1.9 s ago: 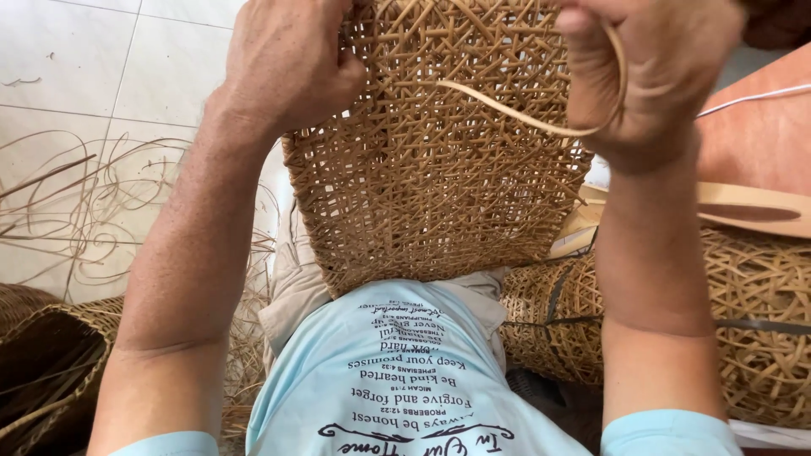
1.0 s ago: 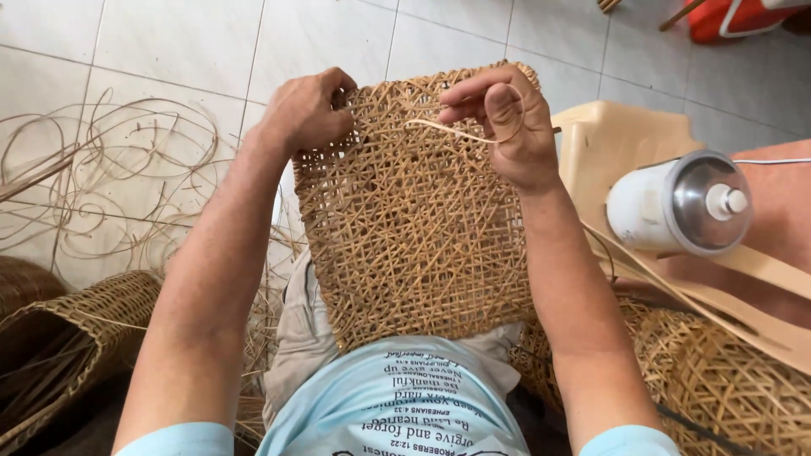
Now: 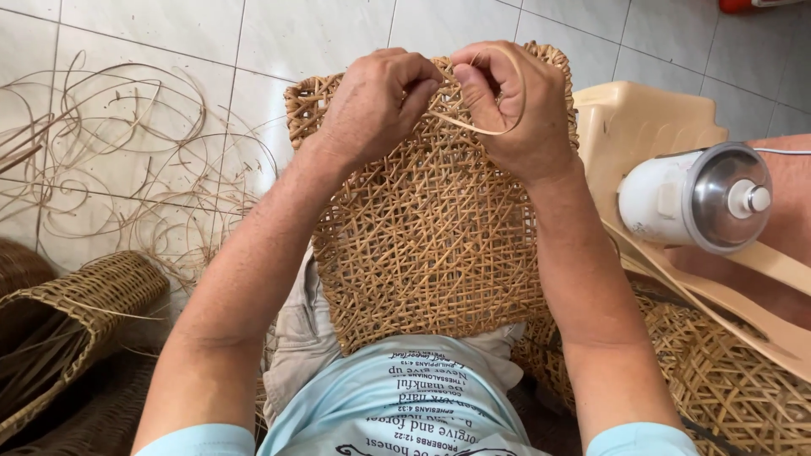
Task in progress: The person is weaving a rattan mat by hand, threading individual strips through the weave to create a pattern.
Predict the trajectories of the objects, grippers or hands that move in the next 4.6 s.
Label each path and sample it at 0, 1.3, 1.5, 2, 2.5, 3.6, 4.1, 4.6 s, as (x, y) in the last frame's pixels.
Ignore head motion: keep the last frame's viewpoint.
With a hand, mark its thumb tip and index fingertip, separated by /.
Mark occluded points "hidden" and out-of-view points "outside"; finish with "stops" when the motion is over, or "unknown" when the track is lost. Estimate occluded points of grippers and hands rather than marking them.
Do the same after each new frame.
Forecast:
square woven rattan mat: (433, 205) (432, 196) (435, 194) (431, 194) (430, 196) (439, 188) stops
thin pale rattan strip: (497, 133) (428, 134) (427, 138) (427, 136) (437, 137) (488, 179) (511, 167) (508, 159)
left hand: (429, 81)/(429, 88) (451, 211)/(445, 151) (448, 214)/(438, 151) (449, 210)/(431, 147) (458, 216)/(450, 152) (458, 216)/(464, 168) (423, 149)/(424, 104) (404, 65)/(416, 65)
right hand: (462, 66)/(458, 64) (425, 79)/(429, 85) (411, 83)/(419, 83) (410, 96)/(411, 80) (424, 66)/(435, 74) (451, 100)/(448, 100) (485, 90)/(473, 93) (481, 89)/(466, 85)

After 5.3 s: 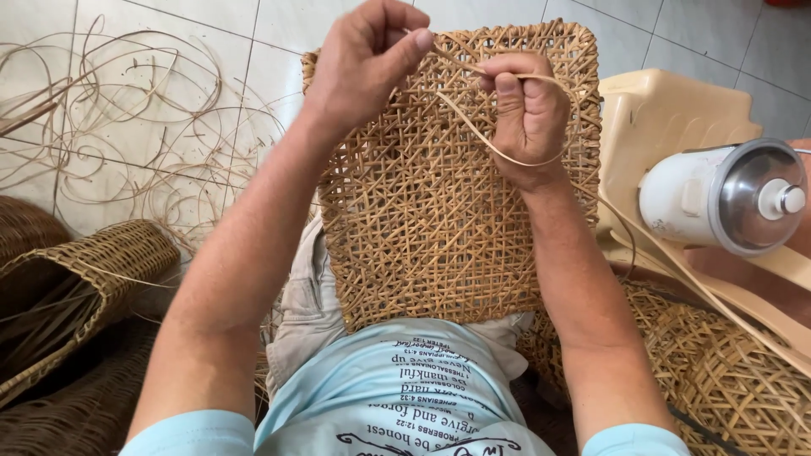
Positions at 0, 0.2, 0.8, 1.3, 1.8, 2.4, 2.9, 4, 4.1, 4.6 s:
thin pale rattan strip: (532, 165) (552, 163) (483, 100) (455, 133) (542, 133) (478, 37) (529, 93) (536, 102) (537, 103) (542, 109)
left hand: (429, 50)/(430, 46) (468, 155)/(478, 96) (479, 206)/(484, 146) (473, 206)/(470, 138) (482, 209)/(496, 149) (439, 44)/(438, 53) (478, 186)/(481, 165) (412, 108)/(407, 84) stops
right hand: (501, 74)/(485, 72) (513, 76)/(502, 74) (473, 64)/(469, 72) (438, 69)/(445, 70) (475, 66)/(466, 74) (469, 49)/(471, 68) (478, 64)/(472, 67) (484, 75)/(478, 77) stops

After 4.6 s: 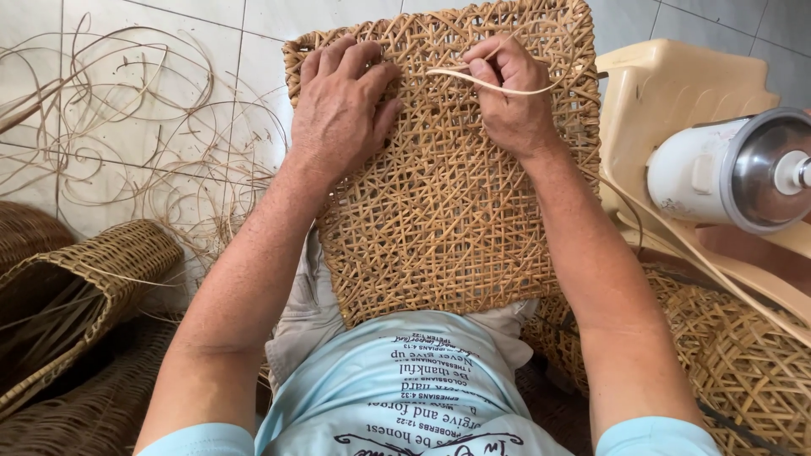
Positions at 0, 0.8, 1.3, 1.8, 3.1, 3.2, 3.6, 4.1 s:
thin pale rattan strip: (532, 92) (537, 97) (540, 97) (542, 97) (542, 88) (543, 90) (546, 93) (574, 96)
left hand: (401, 96)/(393, 72) (389, 93)/(401, 59) (391, 94)/(399, 62) (381, 71)/(389, 42) (404, 78)/(407, 66) (403, 81)/(404, 68) (403, 82)/(397, 83) (414, 26)/(424, 13)
right hand: (475, 61)/(470, 62) (476, 62)/(470, 64) (476, 62)/(469, 63) (476, 62)/(469, 63) (475, 61)/(469, 60) (474, 61)/(469, 60) (476, 61)/(470, 61) (506, 39)/(501, 31)

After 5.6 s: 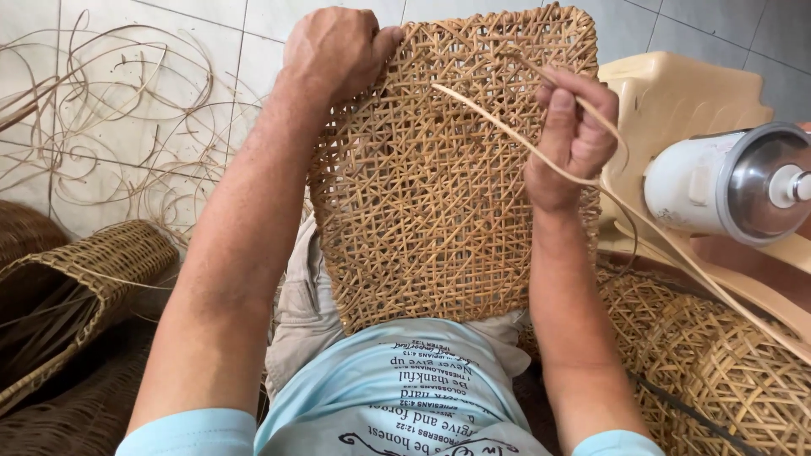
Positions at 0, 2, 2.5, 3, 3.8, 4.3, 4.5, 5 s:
square woven rattan mat: (450, 171) (518, 177) (494, 168) (474, 170) (455, 176) stops
thin pale rattan strip: (583, 181) (642, 379) (607, 270) (573, 254) (525, 234) (565, 163) (565, 138) (576, 144)
left hand: (397, 27)/(361, 56) (459, 28)/(427, 24) (434, 24)/(415, 20) (407, 30)/(388, 28) (386, 40)/(368, 38) stops
right hand: (560, 91)/(555, 77) (636, 266)/(644, 253) (543, 124)/(542, 119) (508, 108)/(494, 108) (456, 121)/(450, 115) (464, 101)/(460, 99) (472, 88)/(470, 92) (481, 96)/(476, 97)

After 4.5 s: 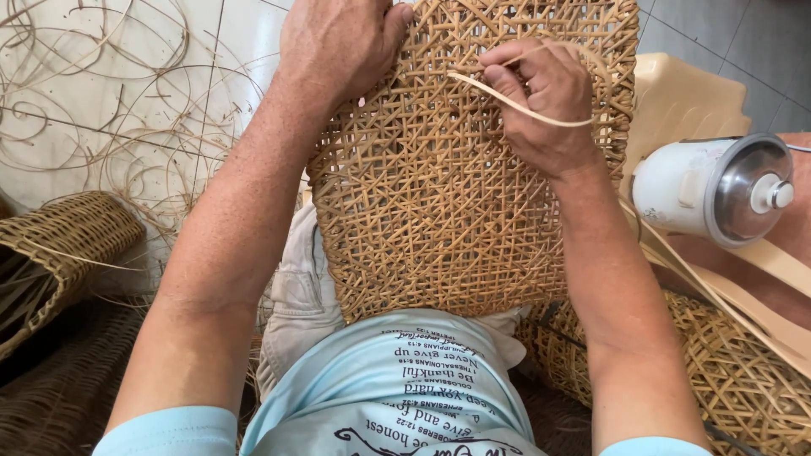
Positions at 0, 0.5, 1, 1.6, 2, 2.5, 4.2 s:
square woven rattan mat: (463, 155) (463, 157) (462, 159) (461, 160) (461, 165) (458, 167) (463, 174)
thin pale rattan strip: (580, 124) (591, 130) (589, 132) (590, 132) (559, 123) hidden hidden
left hand: (405, 4)/(385, 0) (406, 4)/(384, 2) (408, 8)/outside (440, 56)/(425, 54) (428, 24)/(419, 29) unknown
right hand: (490, 65)/(488, 68) (499, 73)/(494, 74) (498, 75)/(491, 74) (498, 73)/(492, 70) (479, 72)/(476, 68) (432, 87)/(461, 56) (496, 72)/(487, 63)

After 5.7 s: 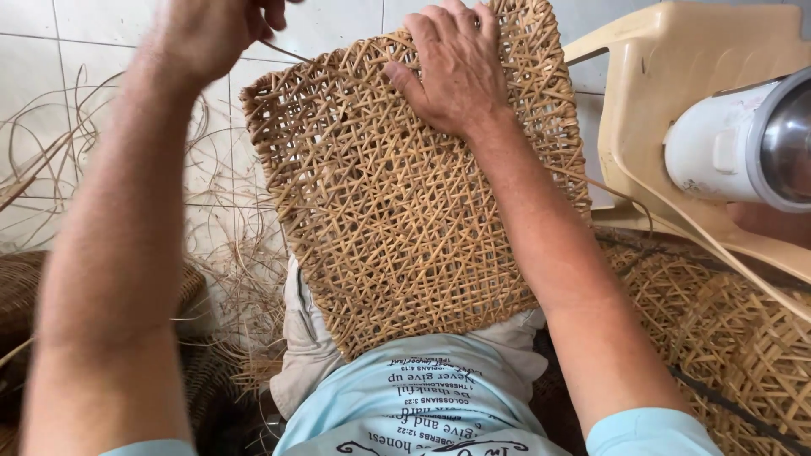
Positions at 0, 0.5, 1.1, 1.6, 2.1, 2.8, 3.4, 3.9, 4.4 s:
square woven rattan mat: (418, 187) (416, 182) (415, 187) (421, 186) (427, 192) (433, 199) (432, 193) (431, 197) (444, 187)
thin pale rattan strip: (286, 53) (290, 17) (298, 15) (296, 20) (302, 24) (344, 58) (325, 18) (325, 19) (347, 10)
left hand: outside/(292, 6) (327, 56)/(309, 77) (319, 50)/(294, 71) (326, 50)/(304, 66) (338, 57)/(306, 68) (363, 71)/(342, 86) (349, 45)/(324, 59) (338, 49)/(319, 66) (355, 29)/(342, 38)
right hand: (390, 56)/(413, 24) (390, 50)/(401, 28) (404, 67)/(400, 26) (553, 148)/(583, 134) (594, 185)/(625, 179) (635, 197)/(664, 203) (644, 201)/(673, 206) (634, 193)/(665, 201) (651, 199)/(683, 201)

